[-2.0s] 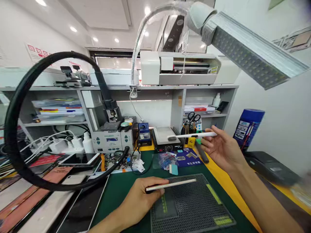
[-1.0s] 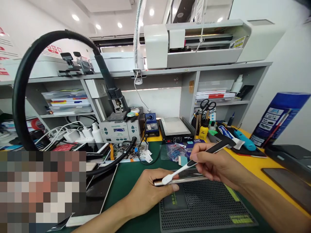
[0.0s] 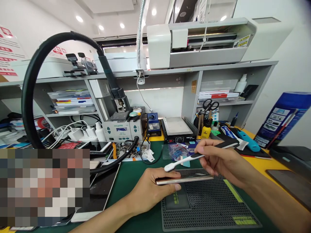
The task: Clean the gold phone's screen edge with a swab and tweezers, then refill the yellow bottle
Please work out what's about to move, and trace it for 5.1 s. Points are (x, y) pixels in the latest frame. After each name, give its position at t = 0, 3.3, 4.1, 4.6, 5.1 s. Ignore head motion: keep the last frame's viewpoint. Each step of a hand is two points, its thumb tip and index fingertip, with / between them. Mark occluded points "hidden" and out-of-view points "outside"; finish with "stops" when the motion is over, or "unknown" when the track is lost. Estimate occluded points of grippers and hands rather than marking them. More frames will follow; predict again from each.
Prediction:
gold phone with white front: (185, 179) (195, 164) (188, 175) (173, 156) (180, 164)
black and white toothbrush: (200, 155) (220, 161) (215, 164) (234, 134) (224, 135)
left hand: (182, 187)/(183, 177) outside (177, 174)/(181, 169) (163, 163)/(164, 155) (168, 170)/(172, 164)
right hand: (196, 147)/(200, 155) (212, 164)/(203, 162) (206, 172)/(198, 171) (224, 128)/(217, 127) (223, 129)/(223, 133)

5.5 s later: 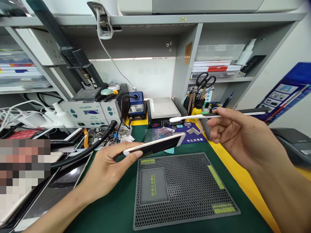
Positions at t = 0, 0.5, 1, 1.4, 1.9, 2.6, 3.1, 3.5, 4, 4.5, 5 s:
gold phone with white front: (155, 144) (148, 140) (169, 170) (170, 185) (169, 184) (164, 179) (167, 182) (169, 184) (171, 184) (172, 189) (172, 188)
black and white toothbrush: (214, 116) (218, 115) (223, 111) (182, 138) (202, 127) (194, 161) (196, 166) (197, 166) (200, 165) (202, 164) (205, 166)
small teal and white card: (170, 150) (170, 150) (170, 150) (169, 147) (189, 134) (186, 135) stops
clear plastic bag of small parts: (159, 135) (159, 135) (159, 135) (159, 135) (159, 135) (159, 135) (159, 135) (165, 138) (172, 135) (167, 136) (168, 137)
left hand: (141, 154)/(144, 147) (133, 147)/(136, 140) (150, 172)/(161, 169) (149, 190)/(164, 192) (152, 189)/(165, 188) (139, 171)/(150, 159) (151, 145)/(150, 148) (160, 144)/(161, 140) (178, 139)/(166, 133) (166, 141)/(163, 133) (167, 137)/(162, 130)
right hand: (215, 108)/(216, 117) (221, 108)/(224, 112) (225, 106)/(217, 108) (175, 150)/(176, 144) (193, 132)/(193, 131) (190, 185)/(189, 180) (194, 191)/(194, 186) (196, 193)/(194, 186) (206, 202)/(204, 188) (208, 201)/(208, 186) (209, 202)/(209, 186)

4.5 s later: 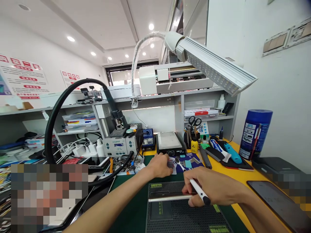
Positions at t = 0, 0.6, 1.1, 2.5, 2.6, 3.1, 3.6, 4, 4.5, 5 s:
gold phone with white front: (171, 196) (171, 195) (171, 196) (170, 195) (170, 195) (173, 191) (172, 188) (171, 187) (174, 194) (175, 205)
black and white toothbrush: (190, 178) (190, 179) (190, 178) (191, 178) (191, 178) (196, 152) (184, 160) (184, 167) (201, 149) (166, 161)
right hand: (195, 206)/(194, 194) (195, 205)/(194, 193) (194, 204)/(194, 192) (192, 204)/(193, 192) (191, 203)/(192, 191) (194, 140)/(184, 146) (176, 158)/(178, 162) (175, 166)/(181, 172) (187, 150)/(187, 154) (166, 164)/(170, 166)

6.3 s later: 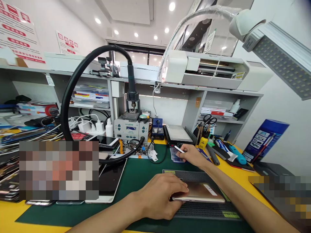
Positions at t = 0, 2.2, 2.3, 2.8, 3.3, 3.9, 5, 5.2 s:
gold phone with white front: (198, 192) (198, 189) (182, 191) (197, 184) (190, 190) (195, 189) stops
black and white toothbrush: (181, 150) hidden (125, 145) (203, 143) (152, 149) (169, 129) (178, 131) (171, 131)
crumpled white cloth: (153, 155) (153, 155) (153, 155) (153, 155) (152, 155) (159, 138) (169, 149) (159, 159)
left hand: (179, 204)/(192, 197) (183, 201)/(192, 193) (184, 196)/(193, 189) (187, 188)/(192, 181) (186, 195)/(190, 186) (185, 196)/(190, 192) (186, 197)/(193, 190) (186, 196)/(192, 189)

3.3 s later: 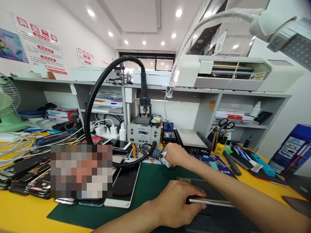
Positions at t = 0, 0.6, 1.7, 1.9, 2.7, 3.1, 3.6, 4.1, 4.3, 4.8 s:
gold phone with white front: (211, 202) (217, 202) (216, 202) (217, 202) (219, 204) (218, 204) (218, 205) (218, 204) (218, 205) (216, 207)
black and white toothbrush: (165, 154) (183, 134) (194, 136) (187, 137) (182, 145) (182, 155) (182, 148) (183, 152) (182, 160) (179, 164)
crumpled white cloth: (165, 161) (173, 144) (185, 156) (175, 166) (176, 162) (175, 162) (182, 159) (178, 161) (179, 167) hidden
left hand: (207, 208)/(211, 198) (206, 209)/(212, 205) (208, 210)/(214, 203) (208, 209)/(213, 202) (206, 211)/(214, 206) (207, 211)/(213, 204) (206, 210)/(213, 208) (206, 211)/(212, 209) (206, 211)/(212, 208) (205, 209)/(214, 207)
right hand: (161, 155)/(165, 156) (176, 139)/(179, 141) (184, 144)/(186, 145) (178, 142)/(180, 144) (174, 150)/(176, 150) (180, 162)/(179, 161) (178, 157)/(179, 156) (176, 156)/(178, 159) (183, 164)/(180, 165) (184, 172)/(175, 167)

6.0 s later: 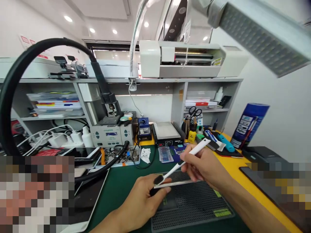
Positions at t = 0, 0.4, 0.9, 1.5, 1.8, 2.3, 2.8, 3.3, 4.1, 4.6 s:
black and white toothbrush: (182, 162) (179, 157) (179, 160) (184, 154) (187, 153) (187, 156) (220, 132) (221, 135) (213, 153) (209, 153)
left hand: (170, 187)/(175, 186) (169, 186)/(174, 191) (169, 188)/(179, 180) (169, 189)/(179, 179) (170, 190)/(178, 181) stops
right hand: (180, 152)/(186, 159) (181, 151)/(192, 160) (182, 148)/(193, 160) (186, 144)/(198, 159) (188, 143)/(201, 160) (188, 144)/(203, 163) (213, 128)/(213, 134) (211, 134)/(211, 137) (204, 141)/(205, 142) (191, 119)/(194, 117)

